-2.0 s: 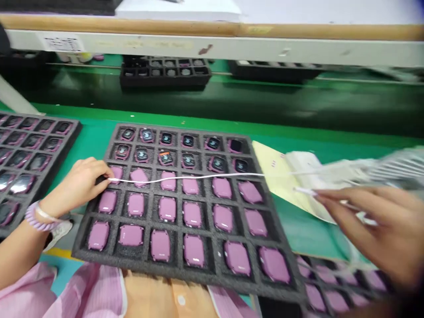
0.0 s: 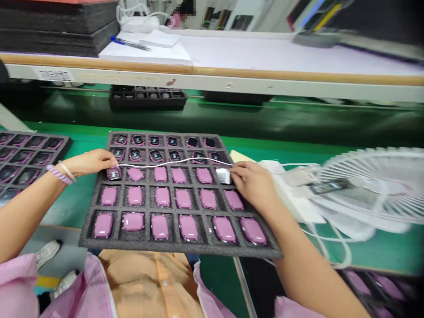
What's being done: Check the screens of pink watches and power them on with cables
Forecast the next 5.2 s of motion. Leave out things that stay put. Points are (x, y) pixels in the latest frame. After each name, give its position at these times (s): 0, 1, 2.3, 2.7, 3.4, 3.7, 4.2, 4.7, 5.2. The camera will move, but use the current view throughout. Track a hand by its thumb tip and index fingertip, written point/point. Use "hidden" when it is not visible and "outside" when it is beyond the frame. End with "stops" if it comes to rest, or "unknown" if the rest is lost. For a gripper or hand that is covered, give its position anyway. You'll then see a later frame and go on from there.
white charging cable: (179, 161) (183, 146) (184, 146) (183, 146) (189, 145) (190, 142) stops
white charging cable: (311, 234) (322, 237) (293, 222) (242, 169) (245, 170) (243, 170) (239, 170) (236, 171) (278, 216)
left hand: (117, 163)/(113, 170) (135, 170)/(132, 166) (140, 165)/(143, 171) (139, 166)/(142, 172) (159, 171)/(163, 173) (162, 181)/(164, 173) (162, 166)/(157, 175) (161, 166)/(156, 177) (161, 167)/(162, 171)
right hand: (229, 172)/(223, 174) (214, 174)/(211, 177) (206, 162)/(202, 167) (189, 173)/(186, 176) (188, 172)/(183, 174) (187, 172)/(184, 174) (187, 171)/(182, 173) (186, 172)/(183, 176) (198, 160)/(194, 163)

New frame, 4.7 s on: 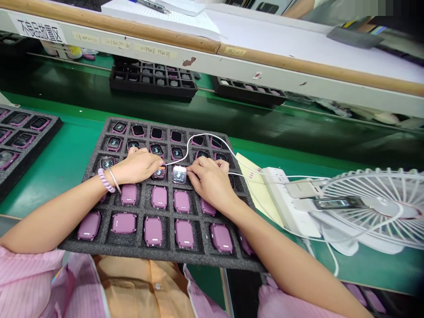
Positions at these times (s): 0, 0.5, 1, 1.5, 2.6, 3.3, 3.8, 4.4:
white charging cable: (197, 135) (199, 135) (177, 185) (192, 178) (187, 174) (184, 178) (187, 162) (193, 155)
white charging cable: (245, 176) (288, 232) (249, 205) (248, 214) (336, 251) (312, 250) (309, 250) (310, 245)
pink smartwatch: (99, 194) (99, 194) (99, 194) (106, 184) (94, 191) (97, 192) hidden hidden
left hand: (162, 162)/(155, 173) (161, 162)/(162, 166) (102, 186)/(102, 189) (100, 195)/(107, 190) (98, 181)/(100, 182) (103, 182)/(101, 189) (129, 198)/(128, 198) (133, 182)/(124, 194)
right hand: (188, 170)/(184, 174) (205, 159)/(199, 161) (254, 209)/(249, 209) (253, 212)/(243, 211) (250, 198)/(239, 199) (224, 205)/(216, 204) (219, 198)/(213, 198) (220, 194)/(212, 197)

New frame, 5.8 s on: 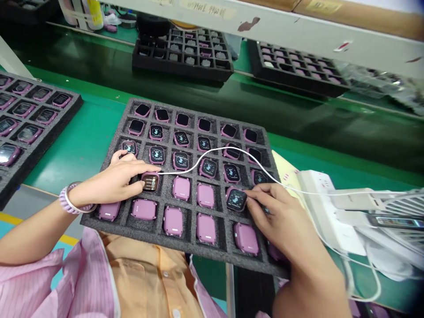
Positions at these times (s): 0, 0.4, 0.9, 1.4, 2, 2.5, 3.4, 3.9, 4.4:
white charging cable: (222, 148) (221, 148) (224, 149) (227, 148) (233, 148) (244, 145) (240, 138) (244, 135) (247, 136)
white charging cable: (351, 260) (345, 256) (346, 260) (350, 258) (357, 261) (369, 261) (291, 193) (299, 192) (288, 190)
pink smartwatch: (237, 200) (236, 200) (236, 199) (236, 199) (237, 200) (231, 175) stops
left hand: (142, 182)/(160, 172) (141, 187)/(161, 171) (147, 186)/(158, 178) (145, 186)/(160, 173) (143, 185)/(160, 173) (159, 175)/(157, 175) (182, 192)/(184, 193) (184, 184)/(183, 177) (188, 176)/(180, 187)
right hand: (247, 195)/(240, 195) (247, 196)/(240, 197) (247, 196)/(239, 196) (248, 196)/(238, 195) (250, 194)/(239, 194) (257, 192)/(247, 192) (222, 187)/(213, 189) (231, 193)/(220, 194) (222, 189)/(212, 190)

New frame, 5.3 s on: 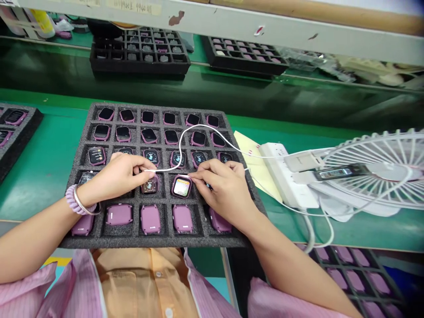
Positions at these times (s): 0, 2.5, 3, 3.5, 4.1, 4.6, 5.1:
white charging cable: (201, 125) hidden hidden (191, 161) (176, 170) (175, 152) (186, 149)
white charging cable: (250, 169) (348, 233) (349, 234) (328, 221) (268, 178) (264, 179) (259, 179)
pink smartwatch: (150, 185) (151, 164) stops
pink smartwatch: (182, 186) (176, 164) stops
pink smartwatch: (83, 224) hidden hidden (88, 192) (87, 198) stops
pink smartwatch: (220, 221) (220, 221) (220, 221) (220, 221) (211, 197) stops
right hand: (196, 171)/(190, 176) (254, 180)/(241, 182) (253, 183)/(240, 186) (231, 200)/(222, 201) (218, 191)/(212, 189) unknown

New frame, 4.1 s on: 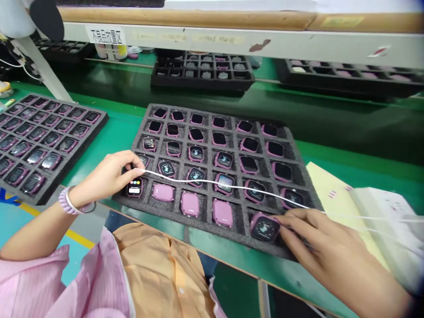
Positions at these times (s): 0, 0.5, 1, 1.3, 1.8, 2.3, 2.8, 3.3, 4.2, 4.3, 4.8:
white charging cable: (232, 186) (233, 168) (246, 168) (251, 171) (264, 181) (277, 165) (270, 166) (267, 165) (276, 151) stops
white charging cable: (371, 231) (370, 230) (368, 230) (367, 229) (387, 226) outside (382, 230) (356, 223) (379, 227) (372, 226) (368, 226)
left hand: (145, 172)/(141, 175) (159, 177)/(161, 178) (159, 190)/(158, 196) (160, 188)/(157, 194) (159, 193)/(169, 201) (166, 186)/(170, 182) (176, 185)/(168, 190) (176, 179)/(164, 181) (200, 191)/(192, 198) (202, 195)/(189, 204) (201, 193)/(184, 202)

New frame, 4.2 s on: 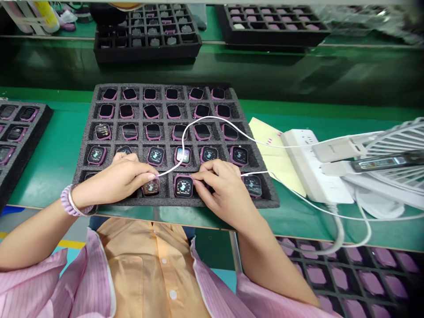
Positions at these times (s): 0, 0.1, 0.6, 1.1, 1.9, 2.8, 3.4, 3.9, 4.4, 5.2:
white charging cable: (212, 117) (212, 118) (211, 118) (211, 118) (212, 121) (179, 162) (162, 164) (161, 171) (154, 176) (157, 177)
white charging cable: (262, 172) (259, 173) (258, 173) (257, 174) (279, 192) (278, 229) (239, 183) (226, 230) (233, 263) (233, 263)
pink smartwatch: (184, 186) (184, 186) (183, 186) (183, 186) (195, 174) (190, 184) stops
left hand: (156, 172)/(154, 180) (158, 176)/(153, 187) (158, 174)/(149, 187) (158, 174)/(152, 186) (154, 171)/(154, 172) (96, 173)/(100, 171) (101, 174)/(104, 171) (102, 173)/(104, 172) (106, 172)/(108, 170) (108, 171)/(111, 168)
right hand: (196, 177)/(189, 179) (196, 177)/(189, 180) (195, 177)/(190, 181) (195, 176)/(191, 181) (210, 172)/(205, 173) (197, 179)/(195, 179) (213, 175)/(218, 174) (180, 241)/(171, 238) (163, 211)/(165, 202) (224, 248)/(221, 252)

